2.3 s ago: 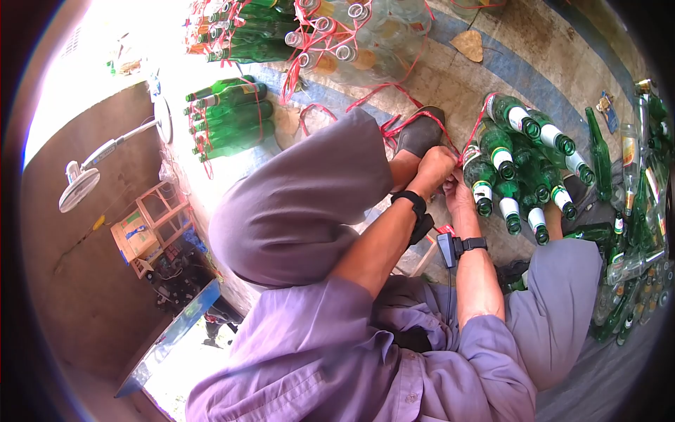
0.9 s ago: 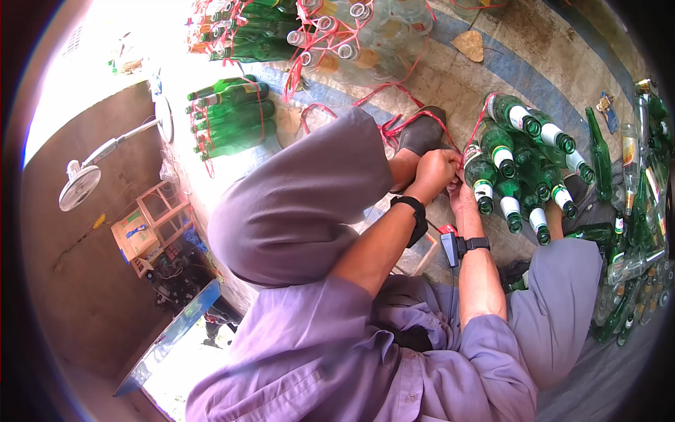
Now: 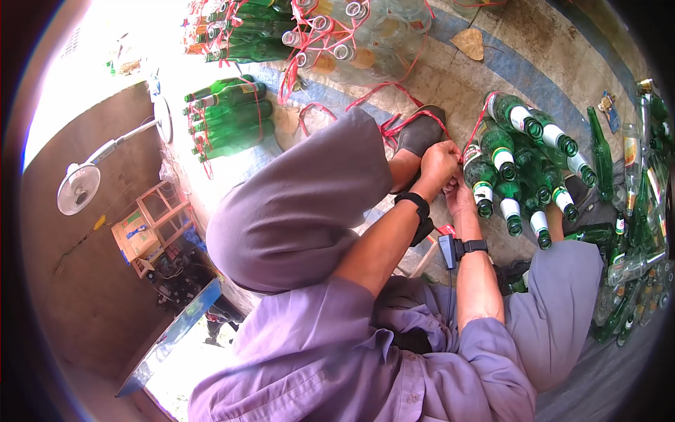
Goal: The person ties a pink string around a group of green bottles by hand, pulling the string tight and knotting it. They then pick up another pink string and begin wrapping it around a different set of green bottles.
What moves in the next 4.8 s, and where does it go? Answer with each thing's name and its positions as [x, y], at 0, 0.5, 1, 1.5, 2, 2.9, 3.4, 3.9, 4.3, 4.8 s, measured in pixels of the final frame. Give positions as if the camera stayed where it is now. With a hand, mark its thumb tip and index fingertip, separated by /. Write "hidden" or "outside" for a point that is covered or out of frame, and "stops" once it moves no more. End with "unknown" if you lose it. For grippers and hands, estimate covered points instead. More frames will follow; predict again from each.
pink plastic string: [462, 154] [465, 150] [467, 147] [463, 154] [464, 152] [452, 200] [454, 272] [490, 278] [505, 262] [466, 271]
left hand: [457, 154]/[459, 157] [459, 148]/[461, 150] [461, 147]/[465, 150] [459, 167]/[458, 166] [458, 157]/[457, 156] [477, 151]/[479, 143] [481, 257]/[498, 250] [489, 241]/[484, 225] [507, 243]/[495, 220] [494, 258]/[484, 254]
right hand: [456, 164]/[456, 169] [454, 169]/[454, 174] [452, 176]/[452, 178] [451, 176]/[451, 183] [451, 179]/[449, 184] [423, 219]/[420, 226] [480, 300]/[473, 293] [492, 336]/[483, 328] [506, 299]/[497, 295] [495, 261]/[490, 266]

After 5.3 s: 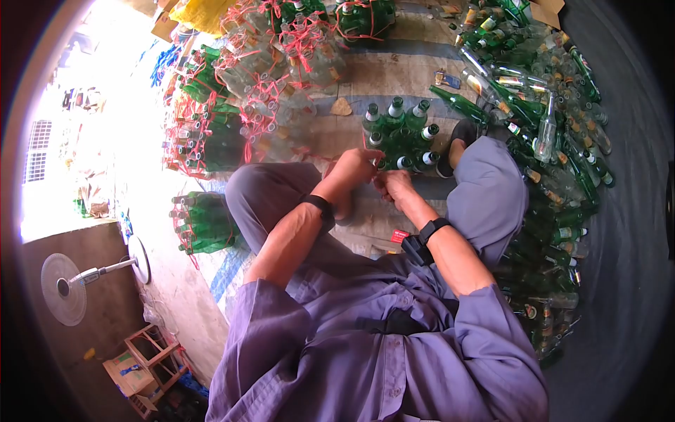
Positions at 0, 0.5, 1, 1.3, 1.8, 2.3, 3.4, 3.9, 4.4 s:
pink plastic string: [377, 177] [384, 181] [383, 181] [379, 183] [373, 192] [366, 193] [363, 193] [363, 197] [370, 174]
left hand: [372, 171]/[381, 161] [387, 164]/[383, 158] [385, 164]/[374, 159] [389, 159]/[378, 147] [383, 161]/[378, 151] [384, 160]/[379, 153] [380, 161]/[377, 153] [377, 168]/[378, 153] [367, 166]/[365, 169]
right hand: [377, 173]/[379, 180] [378, 174]/[378, 181] [381, 174]/[382, 174] [382, 187]/[388, 191] [367, 208]/[371, 208] [365, 212]/[365, 212] [357, 222]/[354, 219] [369, 220]/[370, 221] [385, 163]/[391, 156]

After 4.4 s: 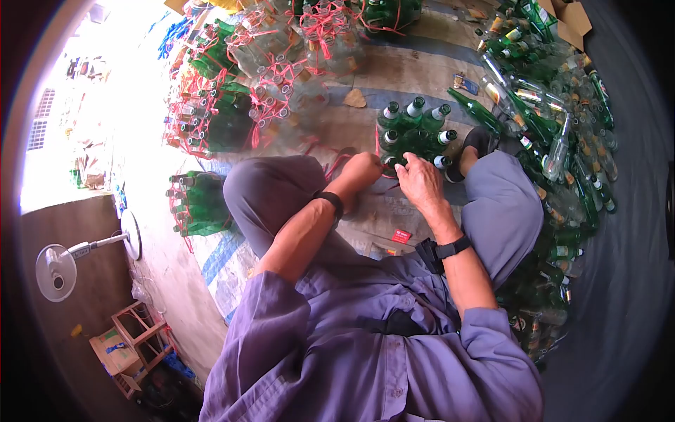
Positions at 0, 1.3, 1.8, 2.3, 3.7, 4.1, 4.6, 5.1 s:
left hand: [380, 165]/[378, 167] [370, 164]/[373, 165] [379, 186]/[381, 185] [380, 185]/[389, 189] [376, 162]/[376, 163] [375, 162]/[376, 164] [377, 167]/[377, 168] [379, 170]/[378, 169]
right hand: [402, 165]/[408, 158] [391, 162]/[395, 158] [390, 164]/[395, 160] [398, 168]/[399, 165] [397, 176]/[394, 175] [395, 179]/[392, 178] [396, 172]/[387, 177] [393, 167]/[392, 172]

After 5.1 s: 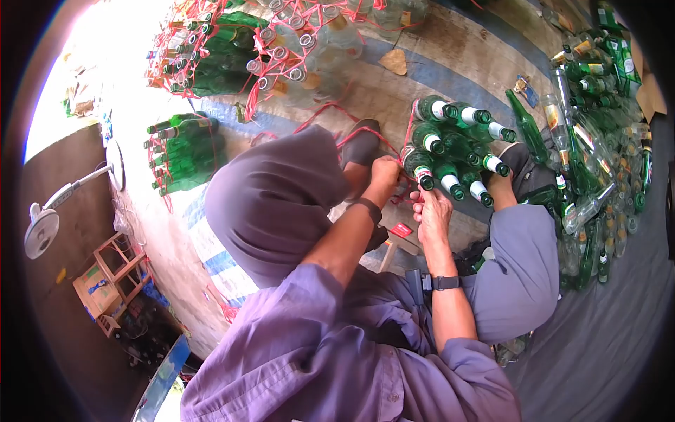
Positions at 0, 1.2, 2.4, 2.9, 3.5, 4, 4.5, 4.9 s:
pink plastic string: [402, 169] [402, 168] [410, 197] [411, 189] [413, 204] [416, 202] [417, 192] [411, 167]
left hand: [402, 163]/[401, 162] [397, 157]/[401, 156] [433, 184]/[421, 164] [438, 179]/[428, 168] [437, 182]/[433, 174] [438, 177]/[435, 170] [440, 175]/[438, 176] [437, 176]/[417, 162]
right hand: [424, 183]/[420, 185] [421, 180]/[416, 182] [422, 189]/[413, 197] [398, 193]/[395, 199] [425, 193]/[409, 198] [422, 199]/[411, 204] [416, 199]/[415, 205] [410, 207]/[407, 217]

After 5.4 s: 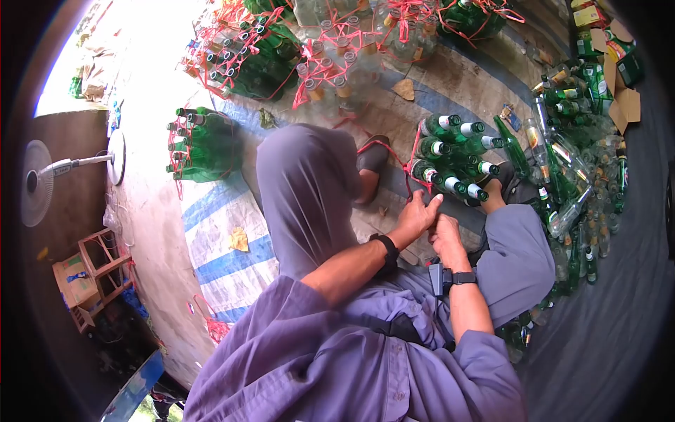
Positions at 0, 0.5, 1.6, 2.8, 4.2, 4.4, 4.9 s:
pink plastic string: [413, 177] [432, 193] [500, 199] [506, 149] [481, 121] [473, 122] [431, 143]
left hand: [438, 193]/[422, 194] [431, 215]/[425, 211] [524, 166]/[519, 161] [488, 112]/[480, 107] [428, 128]/[425, 117] [423, 112]/[417, 112] [394, 176]/[392, 169]
right hand: [434, 205]/[435, 213] [448, 200]/[447, 202] [487, 207]/[487, 208] [504, 203]/[501, 191] [498, 198]/[496, 192] stops

